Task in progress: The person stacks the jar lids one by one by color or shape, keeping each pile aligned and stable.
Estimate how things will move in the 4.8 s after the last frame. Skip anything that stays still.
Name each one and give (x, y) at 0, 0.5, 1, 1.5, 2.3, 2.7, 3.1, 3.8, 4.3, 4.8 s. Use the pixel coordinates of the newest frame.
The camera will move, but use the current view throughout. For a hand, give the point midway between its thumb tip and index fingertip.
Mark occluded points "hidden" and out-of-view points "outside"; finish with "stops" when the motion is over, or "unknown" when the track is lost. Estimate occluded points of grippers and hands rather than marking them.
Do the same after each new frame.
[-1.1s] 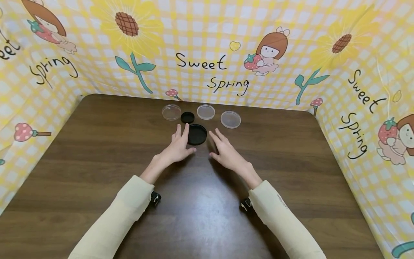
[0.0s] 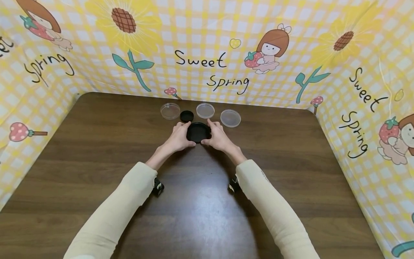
large black lid: (198, 132) (198, 133) (199, 134) (205, 140) (214, 153) stops
left hand: (186, 132) (187, 132) (188, 135) (194, 141) (203, 153) stops
right hand: (198, 130) (196, 132) (196, 134) (204, 141) (214, 152) stops

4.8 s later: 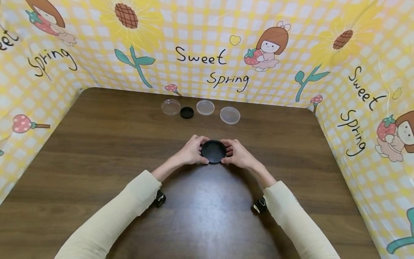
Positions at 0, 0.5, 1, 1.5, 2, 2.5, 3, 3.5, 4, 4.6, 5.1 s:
small black lid: (187, 112) (187, 112) (187, 112) (187, 112) (187, 112) (186, 112) (188, 114) (191, 121) (192, 121) (197, 123) (202, 129)
left hand: (202, 151) (200, 150) (188, 136) (179, 125) (177, 117) (179, 113) (180, 114) (183, 122) (184, 123) (189, 124) (193, 129)
right hand: (214, 150) (213, 149) (210, 140) (203, 133) (198, 122) (189, 115) (186, 114) (187, 121) (188, 122) (193, 123) (198, 128)

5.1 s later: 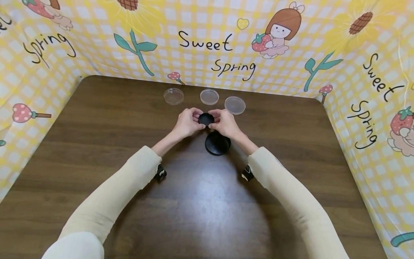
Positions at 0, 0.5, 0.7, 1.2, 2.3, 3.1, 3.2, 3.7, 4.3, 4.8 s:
small black lid: (206, 119) (214, 127) (215, 132) (218, 138) (218, 141) stops
left hand: (197, 120) (204, 127) (206, 132) (209, 138) (209, 140) (210, 140) (210, 140) (210, 136) (207, 118) (218, 110)
right hand: (202, 119) (210, 127) (213, 132) (215, 139) (215, 140) (216, 139) (217, 140) (218, 136) (230, 125) (237, 112)

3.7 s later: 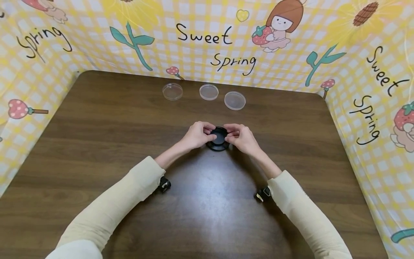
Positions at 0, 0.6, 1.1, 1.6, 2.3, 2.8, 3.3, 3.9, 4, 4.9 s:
large translucent lid: (235, 101) (235, 101) (235, 101) (235, 100) (236, 100) (235, 101) (230, 104) (219, 109) stops
left hand: (209, 132) (206, 113) (217, 106) (222, 100) (224, 100) (223, 101) (218, 104) (207, 110) stops
right hand: (218, 132) (229, 121) (237, 108) (236, 102) (234, 102) (233, 103) (229, 104) (218, 110) stops

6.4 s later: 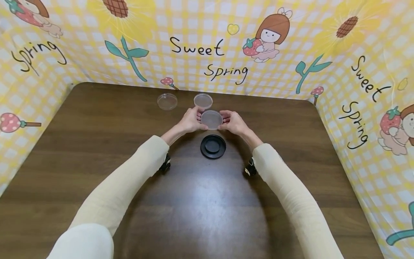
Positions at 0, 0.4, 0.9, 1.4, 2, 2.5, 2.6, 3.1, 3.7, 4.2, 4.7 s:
smaller translucent lid: (203, 101) (203, 101) (203, 101) (203, 101) (204, 102) (203, 100) (203, 100) (204, 99) (204, 101) (210, 108) (211, 113)
left hand: (199, 118) (194, 114) (190, 105) (193, 101) (194, 102) (194, 101) (194, 101) (195, 100) (195, 103) (201, 108) (202, 114)
right hand: (212, 120) (213, 114) (210, 110) (207, 101) (202, 103) (202, 101) (202, 101) (203, 100) (204, 102) (209, 107) (211, 114)

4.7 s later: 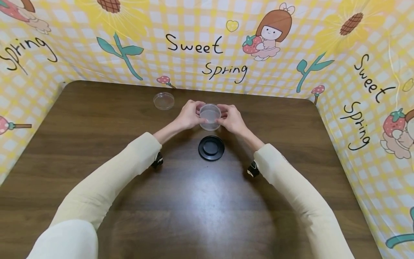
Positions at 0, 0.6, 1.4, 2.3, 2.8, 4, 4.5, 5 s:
left hand: (200, 113) (200, 117) (200, 119) (199, 119) (200, 119) (200, 120) (197, 116) (172, 110)
right hand: (209, 114) (210, 116) (210, 118) (208, 119) (208, 120) (208, 120) (211, 117) (200, 110)

